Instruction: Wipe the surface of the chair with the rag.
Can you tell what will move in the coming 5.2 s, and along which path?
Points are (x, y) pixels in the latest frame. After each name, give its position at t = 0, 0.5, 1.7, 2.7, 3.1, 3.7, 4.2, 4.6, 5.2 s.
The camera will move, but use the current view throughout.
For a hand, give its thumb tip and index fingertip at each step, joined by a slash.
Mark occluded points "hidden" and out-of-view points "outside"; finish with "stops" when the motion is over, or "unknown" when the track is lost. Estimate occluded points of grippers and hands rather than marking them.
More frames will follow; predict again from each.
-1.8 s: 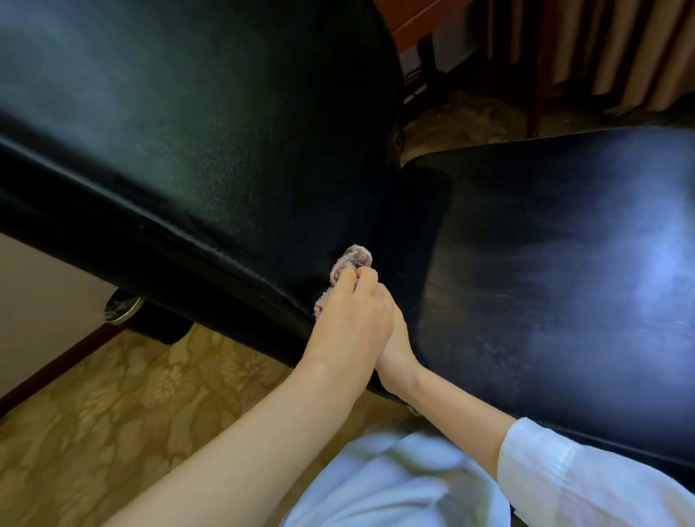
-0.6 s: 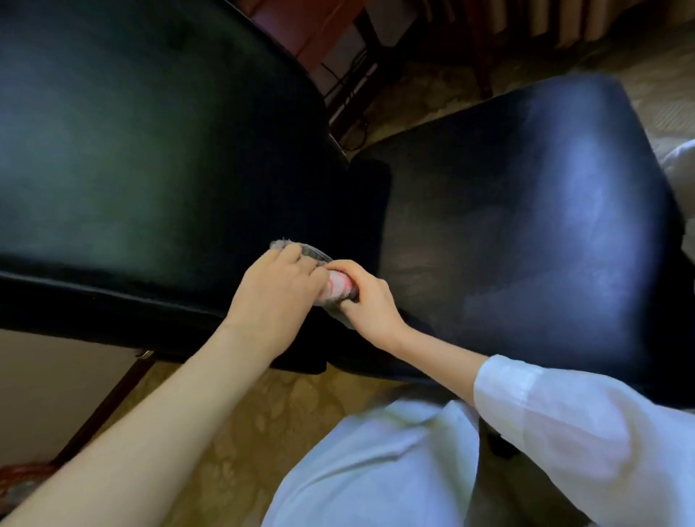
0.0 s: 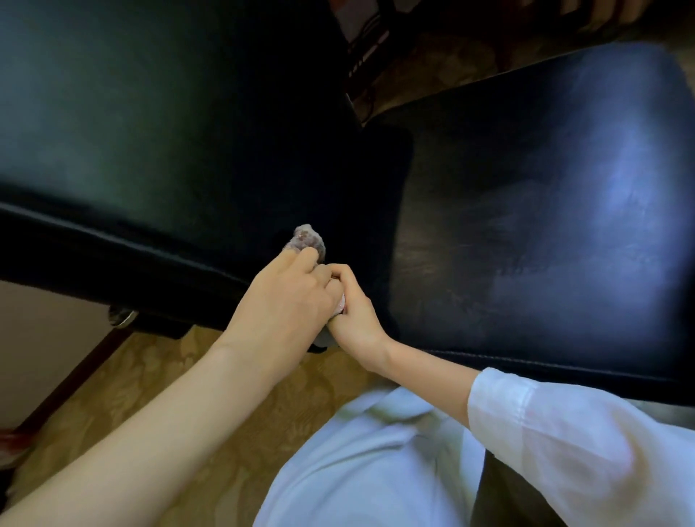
grey and pink striped rag: (309, 246) (243, 320) outside hidden hidden hidden (416, 431) (451, 409) hidden
black leather swivel chair: (353, 196) (353, 196) (233, 164) (236, 290) (273, 457) hidden hidden hidden hidden
left hand: (325, 298)/(340, 277) (189, 378)/(224, 351) unknown
right hand: (321, 315)/(317, 277) (278, 353)/(250, 309) unknown

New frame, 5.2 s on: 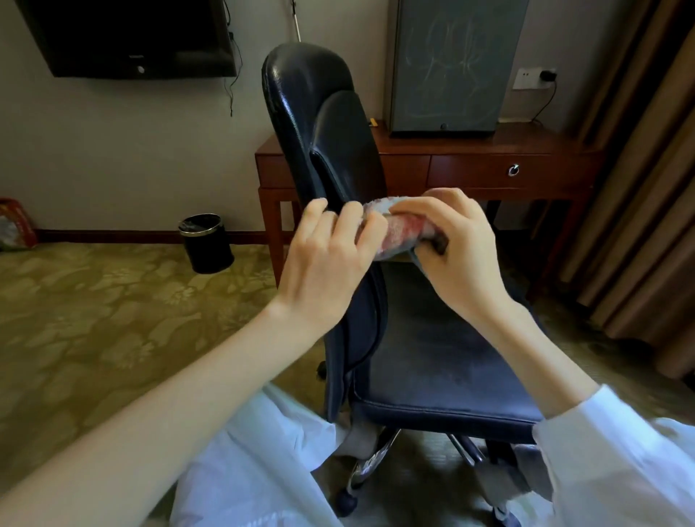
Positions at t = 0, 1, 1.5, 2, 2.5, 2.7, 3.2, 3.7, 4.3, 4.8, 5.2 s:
grey and pink striped rag: (397, 227) (388, 349) (394, 257) (378, 336) (385, 373) (397, 309) (385, 275) (378, 355) (376, 291) (306, 204) (329, 213)
left hand: (353, 235)/(363, 219) (368, 341)/(373, 337) (354, 237)/(363, 241) (356, 328)/(364, 331) (370, 364)/(371, 365) (372, 296)/(378, 295) (352, 255)/(363, 260) (358, 352)/(367, 349) (342, 287)/(357, 276) (279, 217)/(287, 185) (310, 225)/(315, 191)
right hand: (420, 244)/(400, 206) (399, 370)/(387, 338) (406, 280)/(391, 242) (386, 360)/(378, 329) (396, 390)/(386, 362) (408, 326)/(398, 298) (392, 299)/(381, 263) (386, 373)/(376, 348) (396, 308)/(384, 275) (347, 230)/(321, 184) (372, 235)/(349, 193)

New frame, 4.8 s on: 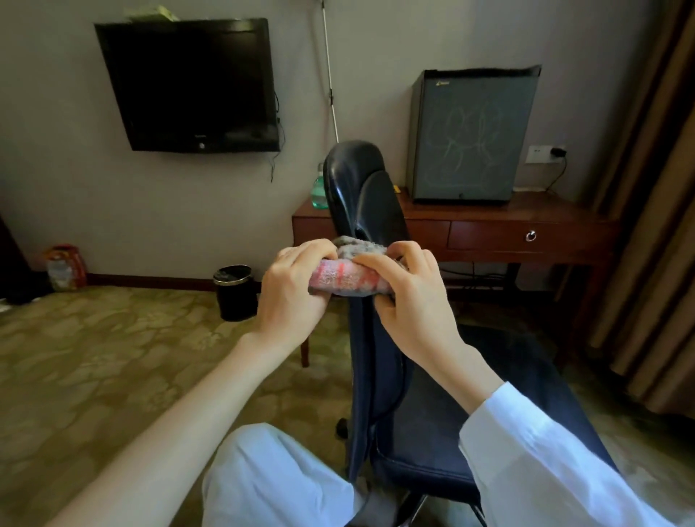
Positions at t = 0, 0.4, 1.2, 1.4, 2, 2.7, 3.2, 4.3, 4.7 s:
grey and pink striped rag: (350, 271) (367, 278) (418, 311) (467, 329) outside outside (639, 426) (688, 324) (602, 355)
black leather swivel chair: (386, 342) (386, 342) (428, 397) (447, 408) (491, 399) (527, 410) (531, 356) stops
left hand: (327, 280)/(335, 255) (351, 287)/(358, 261) (396, 320)/(404, 294) (439, 337)/(449, 311) (667, 418)/outside (629, 292)/(684, 267) (594, 415)/(615, 407) (664, 304)/(652, 295) (575, 343)/(579, 331)
right hand: (382, 292)/(362, 255) (402, 298)/(384, 263) (455, 331)/(438, 290) (507, 353)/(486, 307) outside outside (669, 464)/(654, 412) outside (649, 388)/(623, 341)

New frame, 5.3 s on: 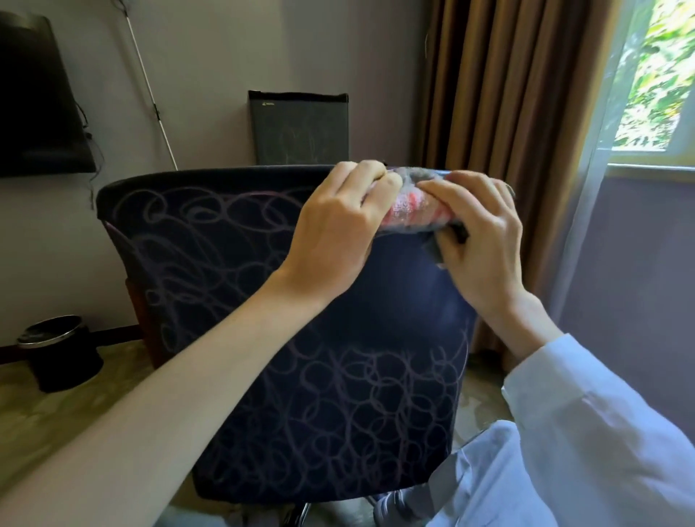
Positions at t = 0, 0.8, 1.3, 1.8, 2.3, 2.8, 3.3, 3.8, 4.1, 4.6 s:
grey and pink striped rag: (415, 203) (406, 194) (366, 169) (314, 326) (273, 228) (282, 228) (300, 362) (221, 197) (257, 357) (127, 189)
left hand: (367, 207)/(385, 184) (359, 194)/(379, 172) (312, 171)/(331, 145) (279, 330)/(291, 315) (237, 237)/(247, 212) (253, 230)/(255, 207) (272, 367)/(281, 351) (196, 202)/(187, 171) (232, 366)/(239, 347) (108, 190)/(96, 162)
right hand: (437, 211)/(434, 182) (435, 210)/(425, 175) (403, 180)/(387, 141) (336, 327)/(318, 310) (314, 230)/(292, 209) (329, 226)/(304, 205) (324, 362)/(304, 349) (251, 192)/(237, 172) (283, 363)/(259, 349) (144, 178)/(139, 162)

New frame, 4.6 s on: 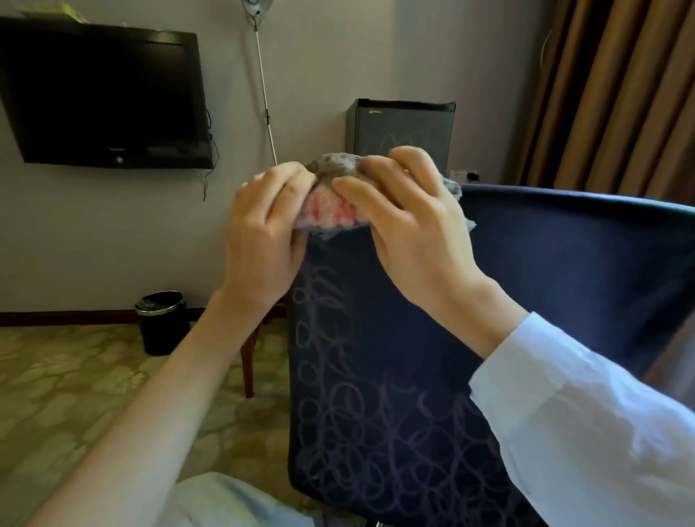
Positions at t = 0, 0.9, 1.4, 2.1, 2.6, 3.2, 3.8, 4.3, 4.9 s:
grey and pink striped rag: (332, 199) (270, 202) (301, 350) (312, 351) (275, 240) (285, 290) (331, 258) (341, 373) (314, 288)
left hand: (312, 198)/(301, 170) (259, 203)/(251, 178) (288, 351)/(293, 331) (300, 358)/(303, 335) (266, 250)/(261, 219) (285, 295)/(278, 264) (316, 270)/(313, 238) (329, 376)/(325, 351) (305, 290)/(299, 265)
right hand: (364, 191)/(354, 174) (297, 208)/(286, 191) (326, 369)/(309, 348) (337, 380)/(313, 345) (289, 244)/(284, 223) (317, 303)/(301, 283) (377, 255)/(362, 238) (384, 379)/(363, 362) (359, 285)/(344, 266)

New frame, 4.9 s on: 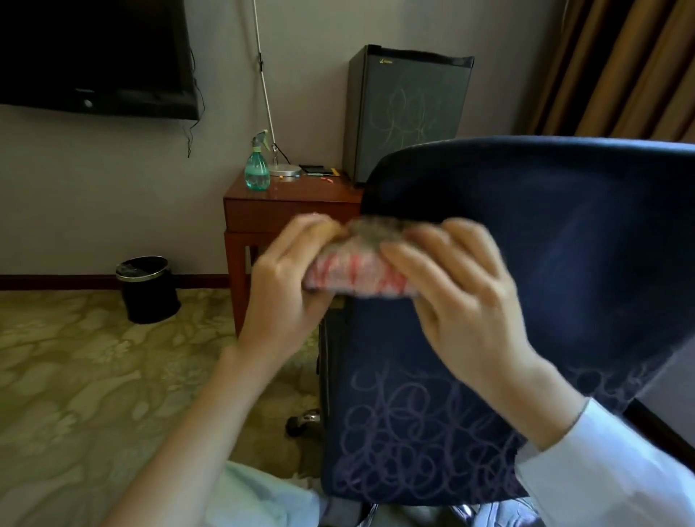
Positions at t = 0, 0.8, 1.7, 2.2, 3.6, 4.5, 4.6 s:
grey and pink striped rag: (362, 261) (389, 218) (480, 280) (508, 333) (544, 404) (675, 257) (632, 303)
left hand: (346, 262)/(340, 232) (363, 226)/(357, 190) (429, 283)/(447, 248) (459, 335)/(479, 307) (525, 387)/(523, 383) (624, 246)/(647, 231) (592, 282)/(608, 277)
right hand: (421, 259)/(403, 235) (451, 209)/(436, 192) (528, 286)/(512, 264) (562, 340)/(539, 317) (567, 404)/(554, 388) outside (662, 308)/(657, 281)

